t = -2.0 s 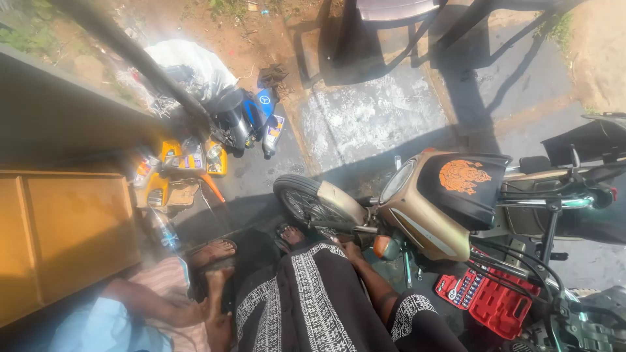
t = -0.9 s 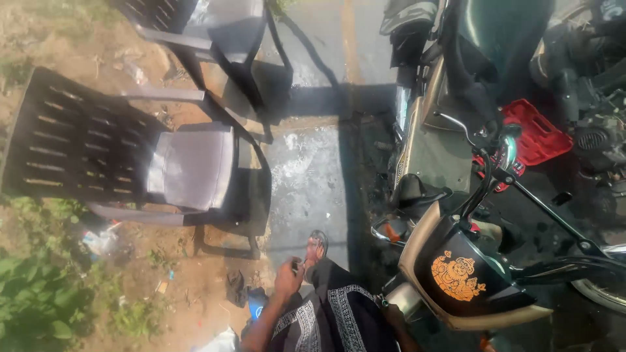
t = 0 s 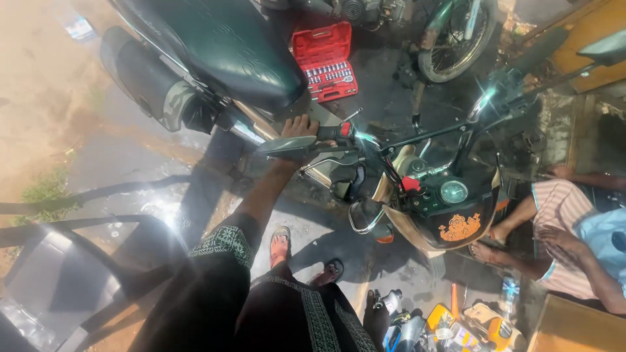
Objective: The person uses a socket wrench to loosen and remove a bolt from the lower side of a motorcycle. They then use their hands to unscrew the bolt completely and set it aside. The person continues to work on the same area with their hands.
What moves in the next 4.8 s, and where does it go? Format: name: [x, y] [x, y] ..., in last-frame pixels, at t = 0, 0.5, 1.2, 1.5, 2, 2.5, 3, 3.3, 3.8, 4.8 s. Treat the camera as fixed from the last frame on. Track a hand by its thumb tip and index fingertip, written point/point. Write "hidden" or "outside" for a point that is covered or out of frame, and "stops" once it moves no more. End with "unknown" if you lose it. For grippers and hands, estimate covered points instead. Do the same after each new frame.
chrome socket wrench: hidden hidden [375, 318] [353, 280] [336, 171] [335, 181] [341, 179] [339, 176] [338, 176] [343, 164]
motorcycle handlebar: [425, 139] [452, 127] [456, 131] hidden hidden hidden hidden hidden hidden hidden
left hand: [334, 145]/[313, 127] [417, 241]/[396, 215] [380, 317]/[372, 294] [327, 276]/[319, 274] [327, 193]/[325, 185] [340, 163]/[332, 156] [335, 163]/[331, 160] [334, 161]/[329, 158] [337, 163]/[332, 165] [337, 176]/[337, 166]
right hand: [366, 287]/[369, 292] [380, 316]/[386, 313] [375, 307]/[372, 307] [345, 250]/[343, 254] [346, 157]/[339, 160] [352, 163]/[341, 164] [355, 155]/[352, 155] [355, 153]/[352, 151] [350, 154]/[347, 152] [348, 156]/[352, 150]

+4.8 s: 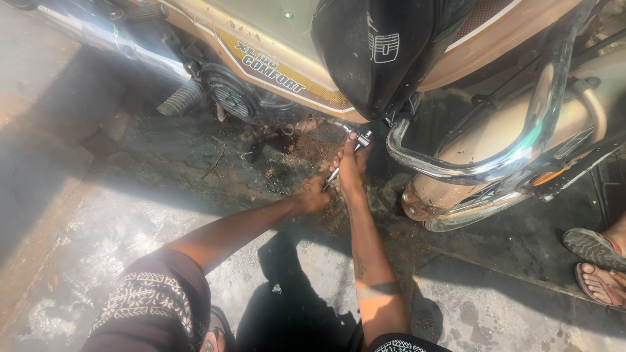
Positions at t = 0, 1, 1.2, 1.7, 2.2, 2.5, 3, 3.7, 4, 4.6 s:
chrome socket wrench: [344, 160] [348, 169] [354, 168] [357, 150] [350, 154] [347, 151] [351, 158] [348, 161] [348, 192] [344, 198]
left hand: [336, 187]/[333, 172] [339, 205]/[326, 183] [349, 174]/[338, 167] [378, 168]/[366, 155] [372, 167]/[365, 156] [368, 167]/[360, 157] [364, 168]/[356, 170] [343, 152]/[346, 161] [340, 159]/[343, 159] [348, 160]/[351, 164]
right hand: [352, 135]/[359, 133] [341, 149]/[359, 149] [333, 186]/[340, 185] [320, 183]/[327, 189] [324, 183]/[328, 186] [324, 184]/[328, 185] [345, 158]/[347, 155] [349, 168]/[351, 157] [356, 161]/[357, 162] [360, 161]/[353, 168]

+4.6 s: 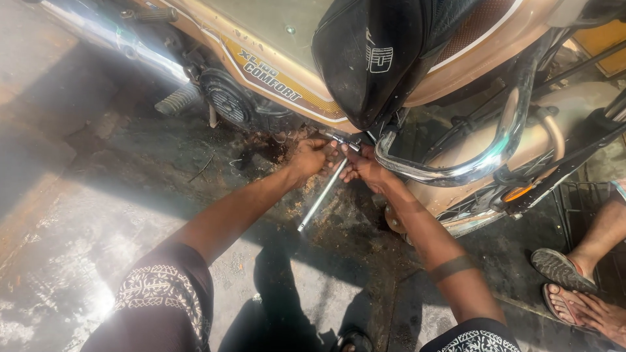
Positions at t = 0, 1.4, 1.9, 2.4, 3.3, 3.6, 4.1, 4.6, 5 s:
chrome socket wrench: [331, 183] [333, 174] [334, 174] [336, 175] [334, 180] [333, 180] [346, 171] [334, 172] [347, 141]
right hand: [346, 146]/[340, 153] [343, 141]/[336, 146] [338, 146]/[335, 151] [351, 135]/[339, 148] [348, 138]/[340, 149] [348, 139]/[342, 146] [351, 146]/[352, 147] [353, 130]/[344, 144] [344, 142]/[351, 129]

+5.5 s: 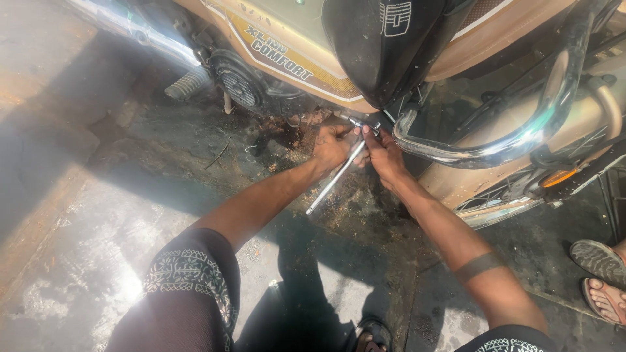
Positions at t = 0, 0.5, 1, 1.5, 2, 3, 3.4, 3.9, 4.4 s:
chrome socket wrench: [344, 167] [361, 133] [351, 170] [346, 170] [343, 165] [338, 158] [362, 153] [348, 150] [335, 156]
left hand: [358, 131]/[359, 134] [353, 134]/[356, 132] [352, 134]/[353, 133] [349, 133]/[349, 131] [348, 133]/[350, 135] [346, 126]/[346, 130] [343, 123]/[347, 125] [308, 119]/[307, 118] [322, 128]/[333, 117]
right hand: [364, 129]/[360, 136] [357, 134]/[365, 123] [361, 135]/[359, 137] [360, 129]/[354, 139] [354, 136]/[351, 138] [359, 120]/[340, 129] [370, 120]/[361, 113] [356, 124]/[354, 126] [358, 114]/[351, 129]

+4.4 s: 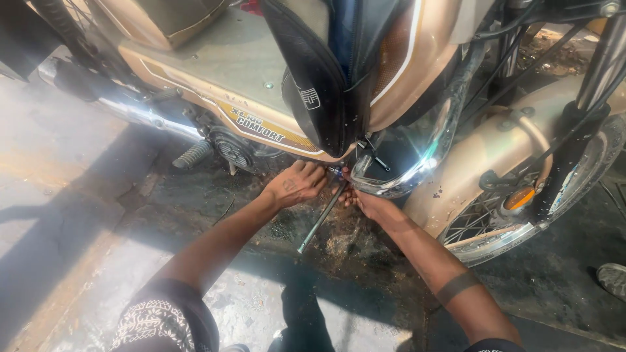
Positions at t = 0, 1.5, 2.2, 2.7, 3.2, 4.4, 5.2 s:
chrome socket wrench: [328, 207] [327, 218] [347, 188] [329, 221] [347, 189] [349, 189] [328, 217]
left hand: [311, 184]/[321, 175] [324, 182]/[321, 166] [322, 185]/[322, 167] [325, 189]/[321, 165] [322, 184]/[320, 167] stops
right hand: [345, 170]/[341, 183] [345, 180]/[342, 185] [344, 195]/[350, 181] [345, 184]/[343, 193] [339, 194]/[349, 184] [342, 193]/[348, 181] [343, 176]/[340, 185]

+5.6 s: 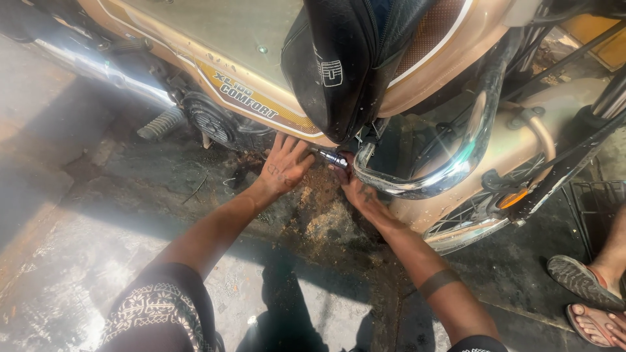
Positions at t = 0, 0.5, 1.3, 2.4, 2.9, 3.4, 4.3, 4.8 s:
chrome socket wrench: [339, 162] [330, 197] [336, 160] [336, 163] [326, 200] [326, 195] [322, 196] [331, 177]
right hand: [332, 167]/[337, 157] [337, 167]/[336, 174] [331, 166]/[341, 158] [333, 165]/[342, 156] [333, 166]/[333, 174] [331, 162]/[333, 161] [338, 156]/[338, 164] [332, 165]/[336, 158]

